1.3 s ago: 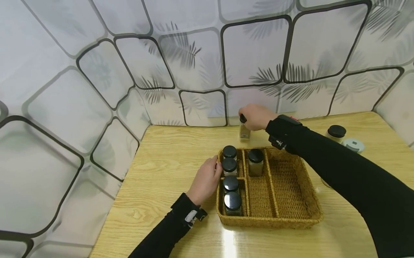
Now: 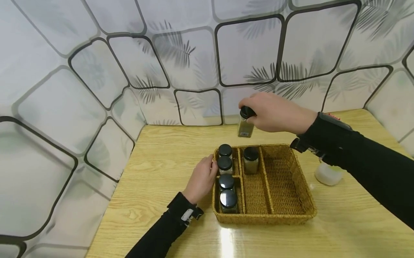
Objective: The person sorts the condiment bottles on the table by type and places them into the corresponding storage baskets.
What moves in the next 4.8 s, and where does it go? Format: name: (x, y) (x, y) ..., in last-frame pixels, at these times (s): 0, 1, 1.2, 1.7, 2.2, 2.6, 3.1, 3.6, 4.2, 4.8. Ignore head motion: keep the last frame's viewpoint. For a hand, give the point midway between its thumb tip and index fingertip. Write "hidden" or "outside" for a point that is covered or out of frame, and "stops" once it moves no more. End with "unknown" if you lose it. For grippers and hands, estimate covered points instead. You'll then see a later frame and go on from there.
black-lidded glass spice jar: (246, 123) (251, 142) (252, 148) (253, 160) (256, 171) (256, 173) (253, 177) stops
right hand: (244, 115) (247, 135) (248, 142) (249, 154) (252, 165) (254, 170) (250, 175) stops

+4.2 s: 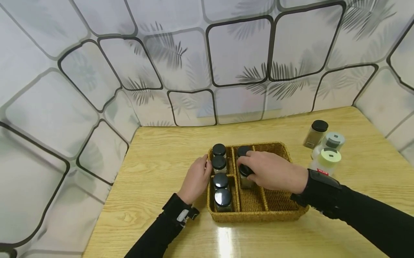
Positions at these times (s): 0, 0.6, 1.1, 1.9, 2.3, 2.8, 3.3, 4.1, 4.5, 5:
right hand: (243, 173) (243, 171) (248, 164) (275, 137) (293, 125) (309, 119) (313, 123) (313, 128) (312, 127) (310, 121)

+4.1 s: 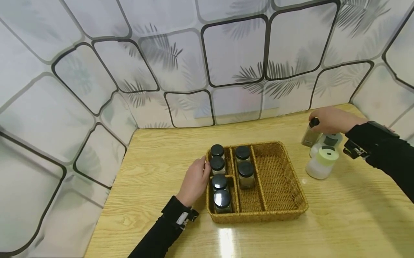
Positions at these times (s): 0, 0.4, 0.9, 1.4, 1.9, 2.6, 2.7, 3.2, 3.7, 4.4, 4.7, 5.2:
black-lidded glass spice jar: (311, 133) (311, 133) (310, 127) (309, 125) (301, 129) (288, 142) (286, 144) (276, 156) (265, 168) (256, 185) (252, 189) (249, 195)
right hand: (310, 126) (309, 125) (307, 119) (305, 117) (297, 121) (284, 135) (282, 138) (271, 150) (260, 165) (251, 180) (246, 186) (243, 192)

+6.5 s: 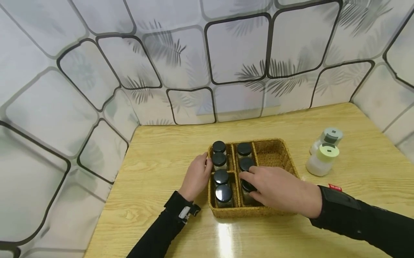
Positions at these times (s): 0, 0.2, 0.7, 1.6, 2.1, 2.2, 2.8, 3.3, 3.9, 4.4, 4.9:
right hand: (245, 187) (245, 186) (257, 177) (301, 149) (312, 148) (314, 147) (321, 147) (322, 150) (320, 153) stops

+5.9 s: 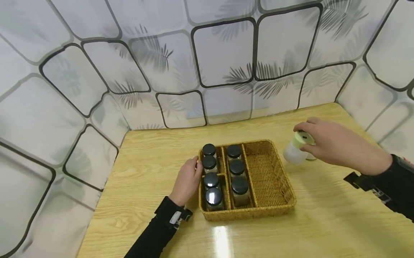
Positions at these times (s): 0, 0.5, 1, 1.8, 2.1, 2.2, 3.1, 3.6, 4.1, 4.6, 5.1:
white shaker bottle with yellow-green lid: (298, 148) (285, 140) (272, 144) (263, 156) (260, 158) stops
right hand: (296, 141) (284, 134) (269, 137) (260, 149) (257, 152) (257, 152) (255, 151) (255, 151) (258, 147) (267, 143) (282, 136)

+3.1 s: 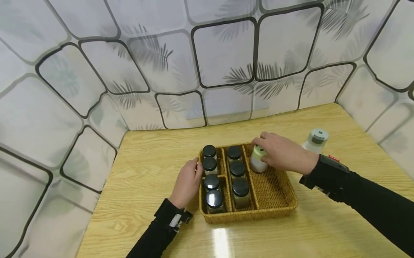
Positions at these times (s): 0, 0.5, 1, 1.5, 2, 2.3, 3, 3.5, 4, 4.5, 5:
right hand: (256, 153) (256, 152) (258, 149) (268, 144) (283, 138) (292, 137) (309, 134) (315, 135) (314, 136) stops

